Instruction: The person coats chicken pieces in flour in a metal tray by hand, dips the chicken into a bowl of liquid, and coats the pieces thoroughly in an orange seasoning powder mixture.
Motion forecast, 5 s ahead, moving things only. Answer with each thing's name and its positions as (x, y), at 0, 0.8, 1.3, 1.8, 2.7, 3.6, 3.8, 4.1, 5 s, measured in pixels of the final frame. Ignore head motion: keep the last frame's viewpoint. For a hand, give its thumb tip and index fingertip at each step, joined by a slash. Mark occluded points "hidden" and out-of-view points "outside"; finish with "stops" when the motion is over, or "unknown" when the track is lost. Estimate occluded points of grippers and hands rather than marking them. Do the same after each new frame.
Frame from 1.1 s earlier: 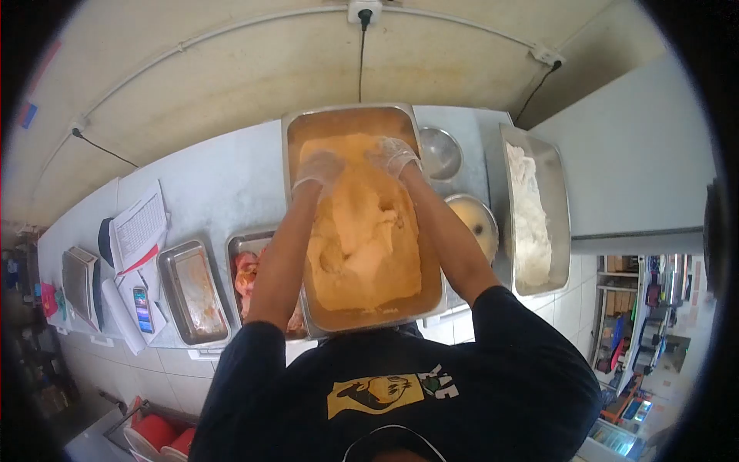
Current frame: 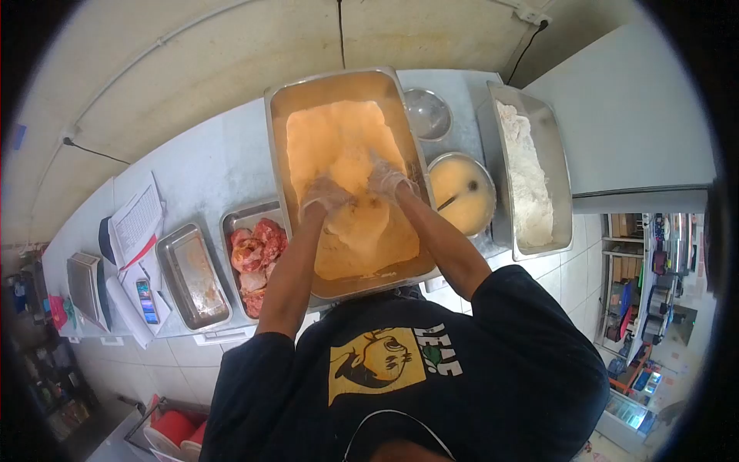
chicken piece coated in orange powder: (356, 191) (350, 186) (355, 184) (350, 196) (357, 202) (348, 173) (355, 184) (351, 186) (347, 164)
left hand: (355, 204)/(339, 172) (345, 196)/(333, 185) (351, 205)/(327, 169) (340, 192)/(332, 173) (351, 217)/(346, 185) (350, 193)/(335, 162) (339, 199)/(337, 175) (345, 188)/(337, 177) (332, 183)/(330, 166)
right hand: (369, 186)/(377, 159) (357, 179)/(353, 169) (373, 186)/(365, 155) (368, 197)/(375, 181) (372, 201)/(363, 184) (361, 181)/(366, 160) (372, 190)/(373, 175) (360, 176)/(362, 164) (363, 169)/(365, 150)

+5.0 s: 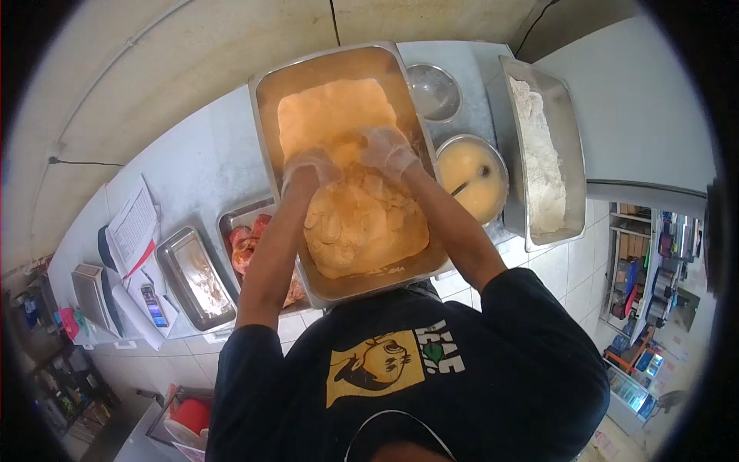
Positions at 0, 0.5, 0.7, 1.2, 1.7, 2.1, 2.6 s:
chicken piece coated in orange powder: (348, 152) (358, 152) (353, 163) (356, 166) (358, 172) (352, 145) (357, 175)
left hand: (332, 175)/(328, 155) (344, 167)/(339, 148) (344, 173)/(338, 149) (334, 172)/(335, 167) (352, 177)/(350, 156) (328, 145)/(321, 124) (345, 178)/(346, 146)
right hand: (365, 157)/(366, 135) (372, 158)/(370, 145) (370, 166)/(366, 140) (368, 170)/(371, 158) (361, 176)/(369, 153) (367, 132)/(367, 109) (369, 168)/(372, 145)

